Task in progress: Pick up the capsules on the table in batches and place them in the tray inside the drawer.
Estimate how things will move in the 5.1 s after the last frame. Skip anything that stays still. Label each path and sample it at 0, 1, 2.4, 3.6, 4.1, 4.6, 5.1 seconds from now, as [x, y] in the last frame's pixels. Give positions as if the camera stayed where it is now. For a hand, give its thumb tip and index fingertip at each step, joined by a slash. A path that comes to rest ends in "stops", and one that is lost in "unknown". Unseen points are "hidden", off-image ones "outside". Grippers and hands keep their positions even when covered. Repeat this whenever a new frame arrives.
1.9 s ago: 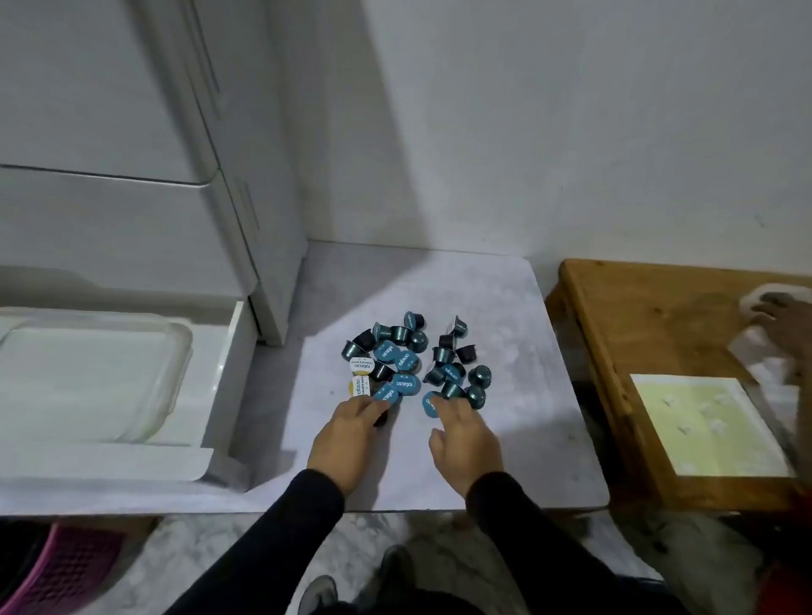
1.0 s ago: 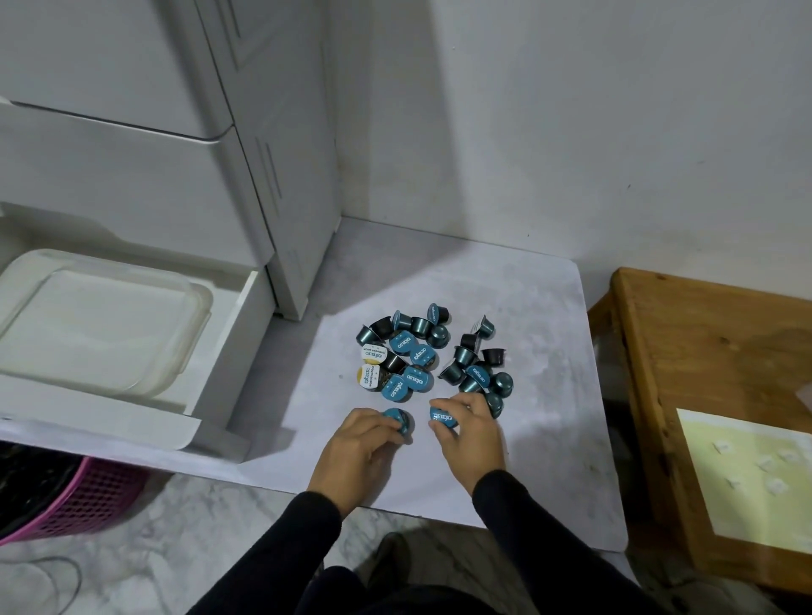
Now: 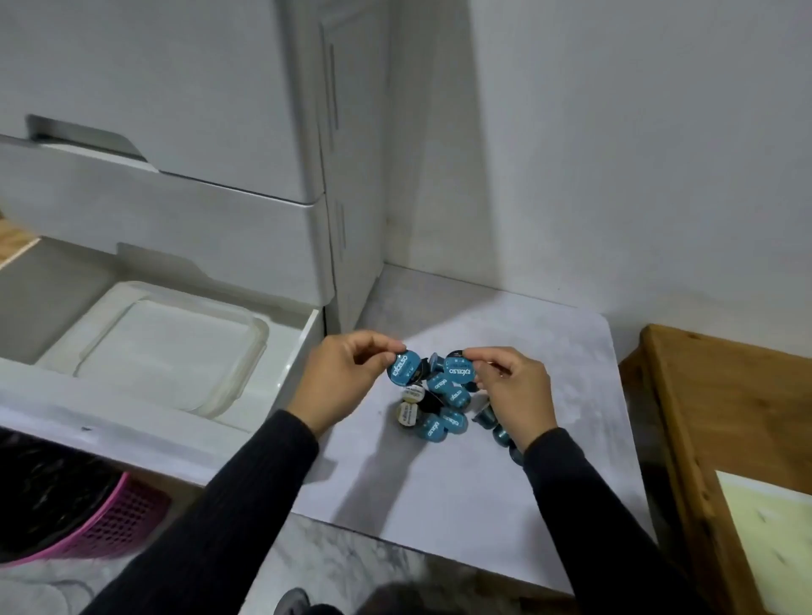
teal-lidded coffee capsule: [405, 368] [90, 355] [72, 363] stops
teal-lidded coffee capsule: [458, 370] [125, 347] [102, 375] stops
white-lidded coffee capsule: [407, 413] [407, 413] [407, 413] [407, 413] [409, 413] [421, 404] [276, 304]
teal-lidded coffee capsule: [431, 427] [431, 427] [431, 427] [431, 427] [430, 425] [444, 411] [327, 322]
left hand: [392, 355]/[405, 350] [92, 334]/[103, 344] [90, 316]/[111, 312] [400, 428]/[410, 411] [404, 413]/[417, 396] [404, 397]/[421, 390] [264, 287]/[276, 288]
right hand: [480, 364]/[463, 356] [136, 334]/[111, 331] [109, 340]/[133, 327] [417, 439]/[427, 415] [435, 425]/[430, 416] [460, 414]/[446, 408] [350, 318]/[330, 308]

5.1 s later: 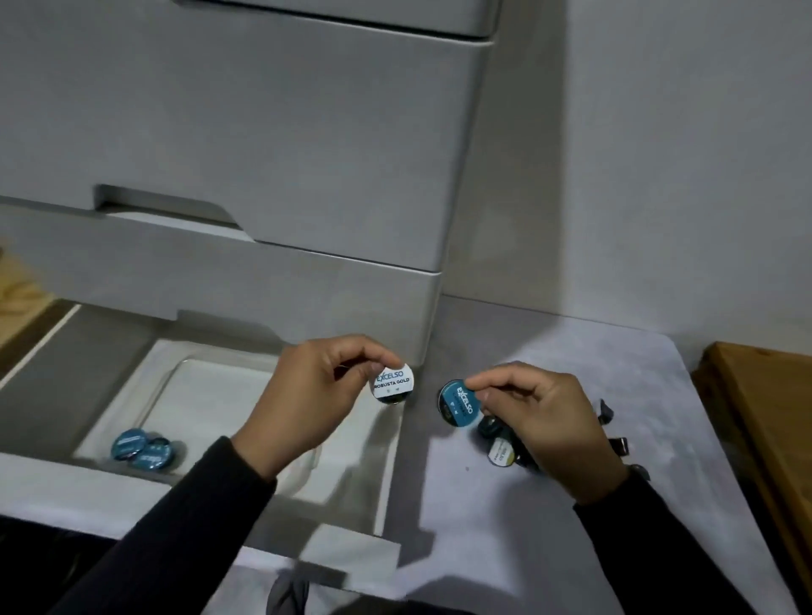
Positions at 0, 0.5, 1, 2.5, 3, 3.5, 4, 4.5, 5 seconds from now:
white-lidded coffee capsule: [392, 382] [201, 409] [194, 450] hidden [184, 457] stops
teal-lidded coffee capsule: [458, 402] [233, 419] [225, 456] hidden [211, 463] stops
white-lidded coffee capsule: [502, 451] [502, 451] [502, 451] [502, 451] [502, 451] [502, 451] [507, 457] [535, 448] [353, 401]
teal-lidded coffee capsule: [549, 465] [549, 465] [549, 465] [549, 465] [549, 465] [549, 465] [547, 461] [554, 433] [407, 401]
left hand: [381, 365]/[402, 369] [195, 384]/[208, 396] [195, 424]/[205, 436] [192, 391]/[197, 341] [392, 461]/[396, 434] [526, 478]/[520, 446] [514, 464]/[524, 451] [520, 436]/[545, 430] [340, 385]/[363, 379]
right hand: [479, 392]/[466, 388] [253, 406]/[230, 405] [239, 439]/[228, 439] [200, 407]/[237, 403] [417, 470]/[429, 456] [563, 494]/[568, 462] [556, 470]/[545, 454] [571, 437]/[568, 428] [428, 391]/[411, 387]

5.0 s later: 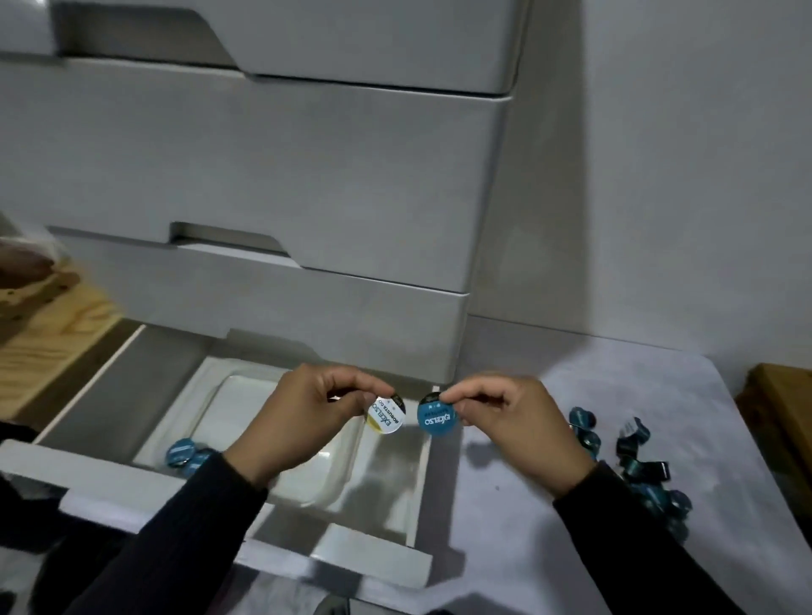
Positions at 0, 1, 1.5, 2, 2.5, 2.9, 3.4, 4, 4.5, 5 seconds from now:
white-lidded coffee capsule: [386, 413] [278, 477] stops
teal-lidded coffee capsule: [436, 415] [305, 476] [309, 486] stops
white-lidded coffee capsule: [641, 507] [641, 507] [641, 507] [641, 507] [641, 507] [641, 507] [641, 507] [651, 512] [646, 514] [660, 492]
white-lidded coffee capsule: [668, 529] [668, 529] [668, 529] [668, 529] [668, 529] [668, 529] [668, 529] [670, 529] [678, 516] [683, 486]
left hand: [374, 398]/[396, 392] [272, 452]/[285, 459] [272, 461]/[283, 461] [276, 412]/[287, 396] [314, 441]/[314, 391] [487, 465]/[483, 441] [652, 507]/[655, 478] [660, 510]/[662, 515] [644, 512]/[654, 506] [647, 479]/[667, 473]
right hand: [456, 406]/[441, 400] [314, 447]/[300, 456] [306, 461]/[303, 452] [276, 443]/[294, 436] [327, 441]/[344, 429] [508, 476]/[518, 456] [669, 541]/[675, 522] [677, 528]/[668, 508] [669, 520]/[672, 504] [702, 492]/[693, 473]

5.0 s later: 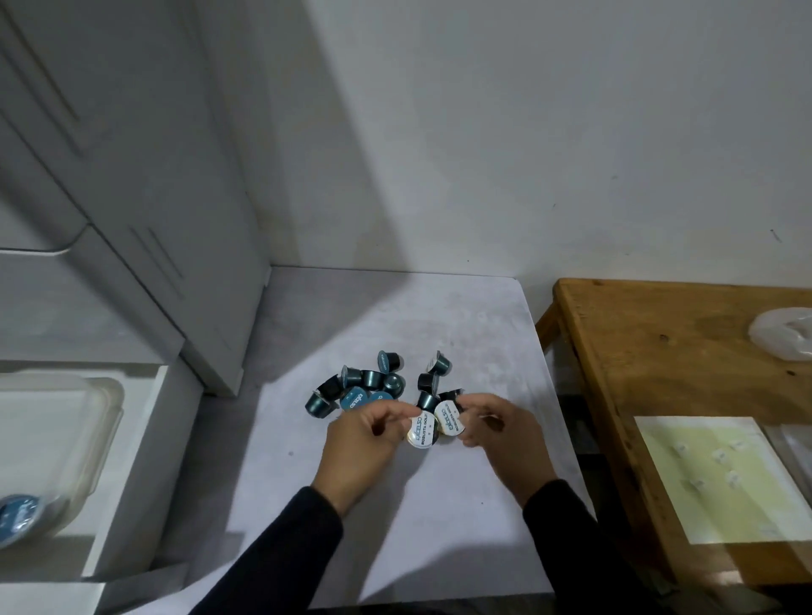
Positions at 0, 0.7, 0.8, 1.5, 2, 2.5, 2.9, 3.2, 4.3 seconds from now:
white-lidded coffee capsule: [421, 430] outside outside outside outside stops
white-lidded coffee capsule: [448, 417] [19, 411] outside outside outside outside stops
left hand: [407, 421]/[422, 411] outside outside outside outside outside outside outside [322, 409]/[327, 384]
right hand: [465, 419]/[453, 404] [50, 393]/outside outside outside outside outside outside outside [349, 436]/[345, 413]

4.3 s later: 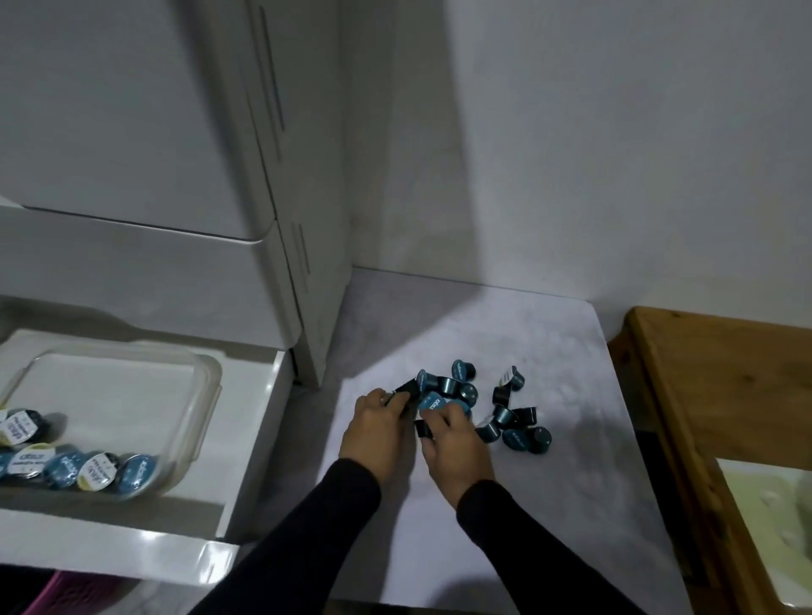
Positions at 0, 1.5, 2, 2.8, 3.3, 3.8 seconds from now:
white-lidded coffee capsule: [391, 402] [252, 375] [70, 394] [65, 432] stops
teal-lidded coffee capsule: [425, 427] [306, 383] [97, 399] [93, 434] hidden hidden
left hand: [407, 409]/[411, 386] [227, 356]/[253, 358] [48, 369]/[65, 379] [53, 413]/[63, 414] [45, 387]/[72, 359] [105, 395]/[119, 347]
right hand: [428, 440]/[424, 417] [324, 371]/[299, 368] [103, 382]/[66, 386] [105, 419]/[86, 409] [48, 405]/[81, 392] [147, 419]/[183, 386]

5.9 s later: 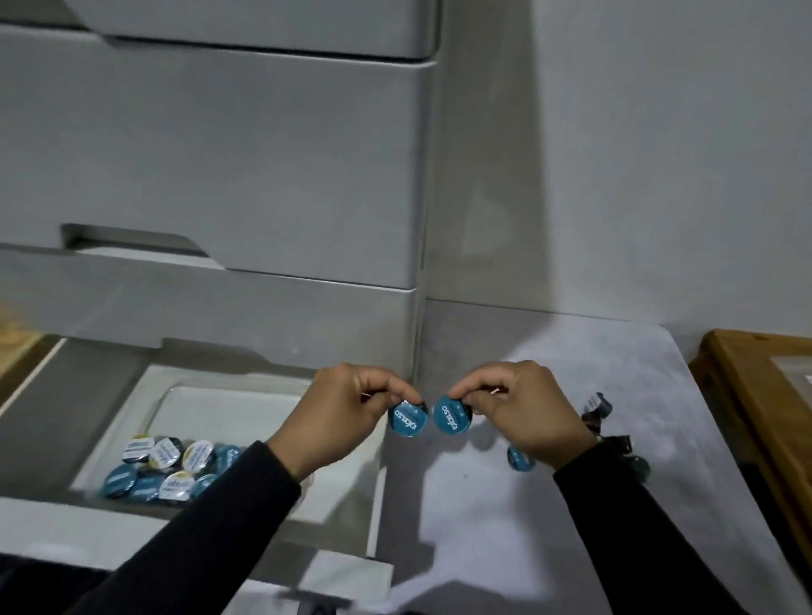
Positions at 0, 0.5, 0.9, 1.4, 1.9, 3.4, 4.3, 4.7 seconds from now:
teal-lidded coffee capsule: [407, 418] [242, 432] [249, 456] [249, 463] stops
teal-lidded coffee capsule: [452, 415] [263, 444] [273, 452] [277, 466] stops
teal-lidded coffee capsule: [520, 458] [520, 458] [520, 458] [520, 458] [520, 458] [529, 465] [526, 468] [480, 421]
white-lidded coffee capsule: [561, 454] [561, 454] [561, 454] [561, 454] [561, 454] [566, 455] [565, 443] [537, 400]
left hand: [396, 394]/[421, 403] [236, 414]/[244, 422] [242, 431]/[257, 441] [244, 444]/[252, 441] [248, 421]/[257, 385] [518, 464]/[531, 448] [511, 472]/[521, 461] [466, 431]/[472, 411]
right hand: [468, 394]/[448, 398] [277, 420]/[256, 428] [284, 428]/[268, 439] [279, 447]/[269, 435] [267, 446]/[288, 418] [577, 471]/[572, 472] [574, 452]/[574, 443] [551, 407]/[553, 392]

